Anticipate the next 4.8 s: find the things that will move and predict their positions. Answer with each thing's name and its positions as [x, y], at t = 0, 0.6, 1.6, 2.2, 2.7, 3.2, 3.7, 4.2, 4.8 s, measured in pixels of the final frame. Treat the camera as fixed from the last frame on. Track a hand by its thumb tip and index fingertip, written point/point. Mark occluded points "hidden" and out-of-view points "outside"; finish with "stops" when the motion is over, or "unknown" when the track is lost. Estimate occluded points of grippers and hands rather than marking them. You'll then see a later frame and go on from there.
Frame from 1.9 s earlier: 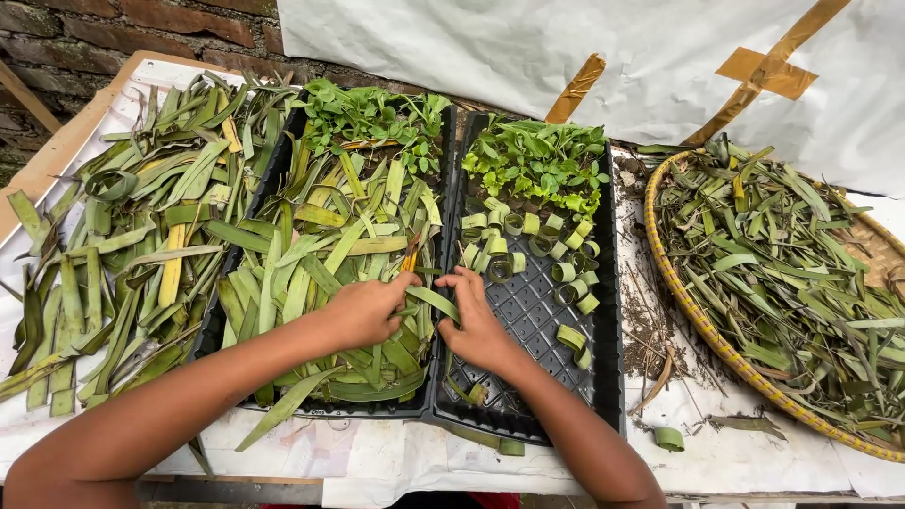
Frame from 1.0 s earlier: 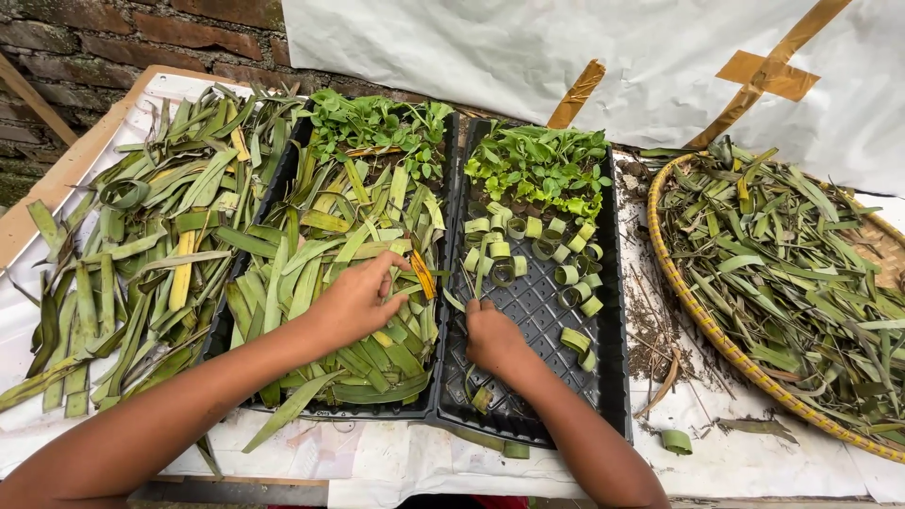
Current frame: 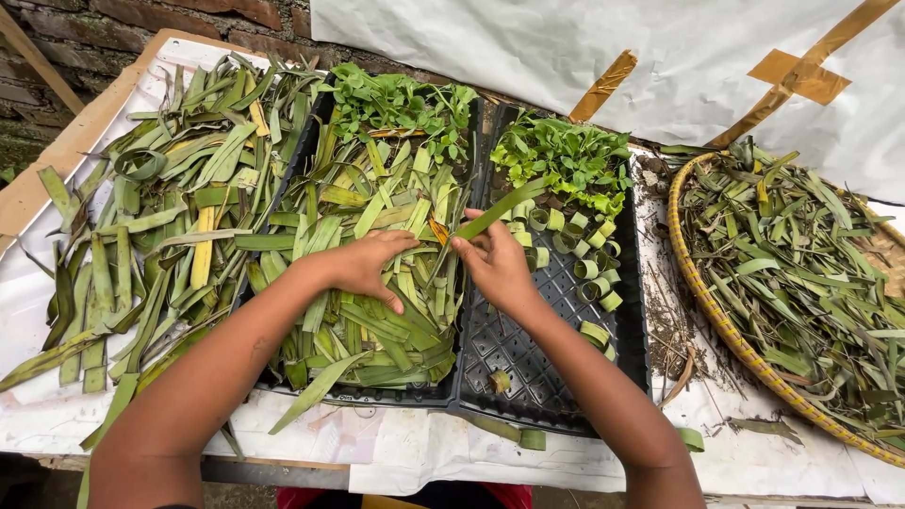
pale grey-green leaf strip: hidden hidden [454, 253] [436, 248] [442, 278] [447, 253] [441, 263] [436, 260] [448, 265]
dark green leaf strip: [501, 209] [445, 220] stops
narrow leaf sliver with stem: [443, 257] [505, 266] stops
left hand: [415, 314]/[417, 244] [407, 300]/[420, 237] [426, 263]/[432, 250] [428, 296]/[442, 281] [436, 289]/[440, 251] [425, 254]/[408, 237] [429, 265]/[438, 252] [429, 267]/[435, 236] [437, 284]/[453, 249]
right hand: [457, 244]/[467, 216] [415, 303]/[424, 301] [461, 249]/[455, 241] [456, 250]/[451, 249] [474, 247]/[456, 226] [436, 276]/[431, 263] [448, 271]/[440, 302] [440, 278]/[451, 259] [450, 264]/[449, 256]

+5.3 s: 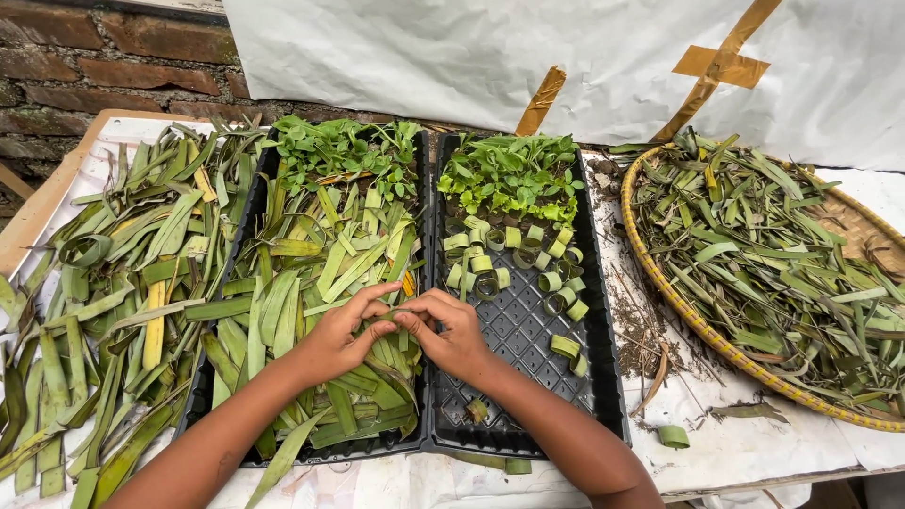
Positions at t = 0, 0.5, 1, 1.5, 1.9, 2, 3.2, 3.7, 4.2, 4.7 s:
left hand: [390, 326]/[399, 284] [390, 325]/[403, 299] [380, 328]/[410, 301] [400, 334]/[417, 322] [403, 343]/[417, 317] [404, 343]/[417, 318] [404, 345]/[403, 318] [396, 356]/[403, 337] [400, 359]/[408, 343] [401, 365]/[412, 350]
right hand: [401, 309]/[394, 306] [610, 279]/[599, 278] [646, 311]/[650, 307] [640, 313]/[641, 317] [628, 313]/[633, 320] [626, 312]/[630, 316] [491, 418]/[485, 422] [657, 359]/[659, 353] [645, 363]/[649, 358] [665, 378]/[660, 374]

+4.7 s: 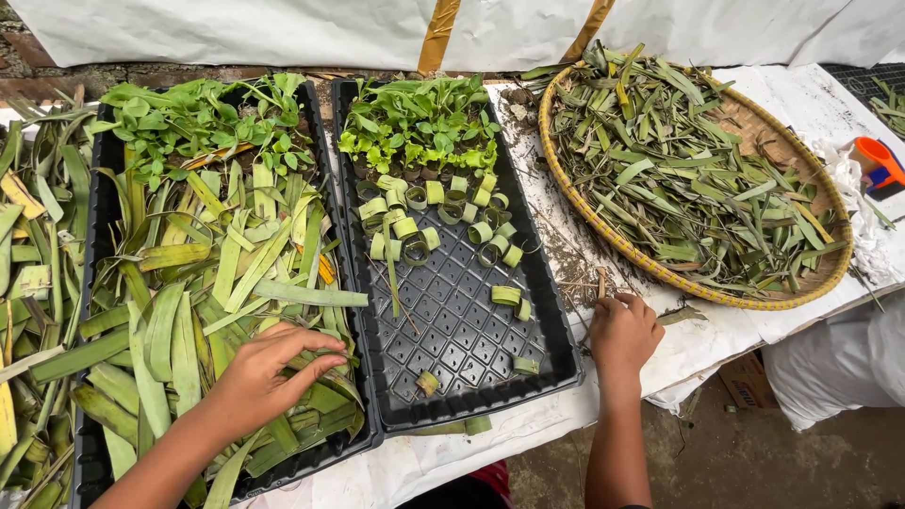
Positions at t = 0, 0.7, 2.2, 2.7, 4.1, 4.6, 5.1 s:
short curling green leaf strip: hidden hidden [393, 267] [422, 277] [411, 310] [395, 308] [370, 278]
tiny thin brown twig: hidden [606, 284] [414, 262] hidden hidden hidden hidden
left hand: [332, 370]/[341, 350] [342, 371]/[353, 352] [390, 276]/[389, 258] [420, 321]/[426, 322] [400, 312]/[397, 276] [389, 297]/[386, 266] [413, 319]/[413, 297]
right hand: [602, 307]/[597, 303] [601, 302]/[602, 302] [429, 260]/[411, 269] [417, 273]/[411, 305] [410, 314]/[406, 305] [393, 346]/[395, 338] [413, 283]/[426, 309]

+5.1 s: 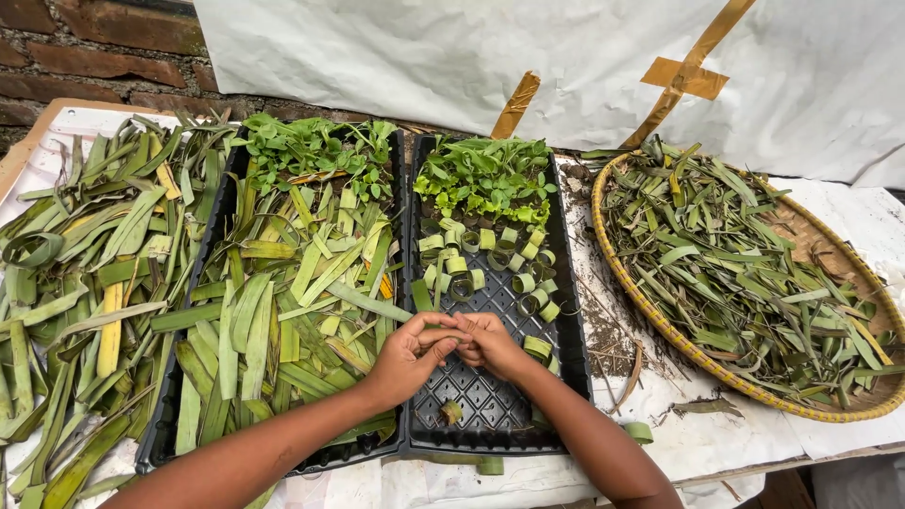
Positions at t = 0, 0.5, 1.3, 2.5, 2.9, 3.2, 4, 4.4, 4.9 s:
short curling green leaf strip: [423, 298] [448, 322] [451, 338] [444, 318] [449, 312] [450, 313] [463, 273] [472, 282] [470, 282]
tiny thin brown twig: hidden hidden hidden [450, 331] [453, 328] [452, 329] [487, 290] stops
left hand: [455, 340]/[458, 321] [465, 354]/[469, 335] [439, 336]/[441, 298] [442, 328]/[440, 293] [446, 330]/[417, 285] [444, 327]/[424, 288] [468, 285]/[455, 267] [473, 296]/[459, 273] [469, 299]/[454, 271]
right hand: [457, 313]/[464, 339] [450, 342]/[453, 327] [464, 340]/[452, 335] [446, 338]/[447, 335] [452, 329]/[455, 328] [452, 333]/[455, 329] [499, 295]/[504, 271] [486, 289]/[485, 283] [481, 289]/[483, 290]

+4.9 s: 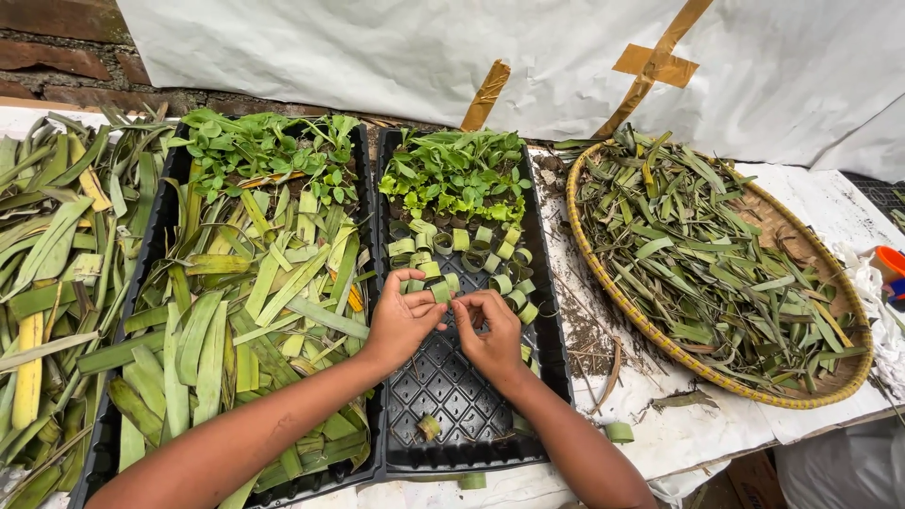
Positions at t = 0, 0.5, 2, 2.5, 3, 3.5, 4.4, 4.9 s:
left hand: [442, 309]/[425, 278] [446, 313]/[431, 289] [442, 307]/[425, 294] [443, 308]/[425, 295] [439, 304]/[427, 291] [438, 304]/[425, 290] [446, 312]/[429, 302] [437, 306]/[423, 289]

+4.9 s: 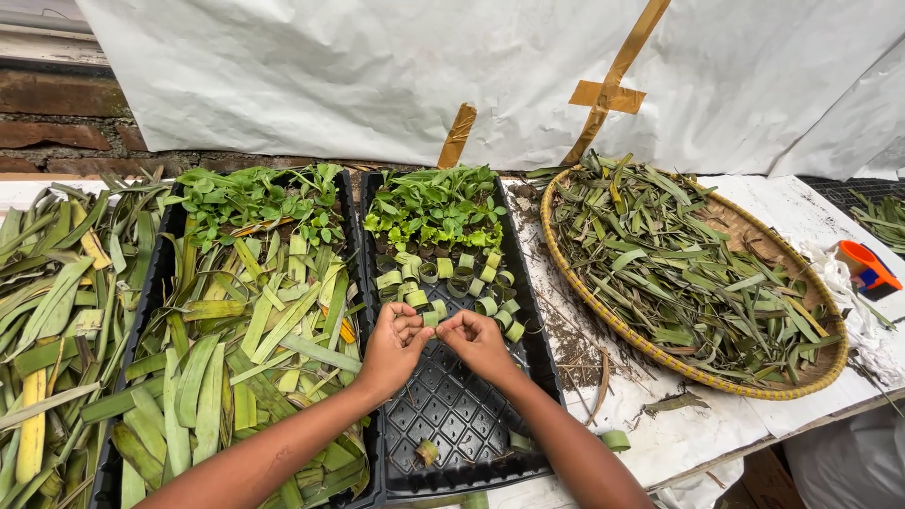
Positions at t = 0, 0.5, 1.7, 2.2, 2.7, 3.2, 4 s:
right hand: [440, 332]/[439, 331] [442, 326]/[442, 329] [445, 340]/[447, 336] [445, 331]/[442, 329] [441, 330]/[440, 326] [438, 329]/[436, 325] [482, 318]/[470, 312]

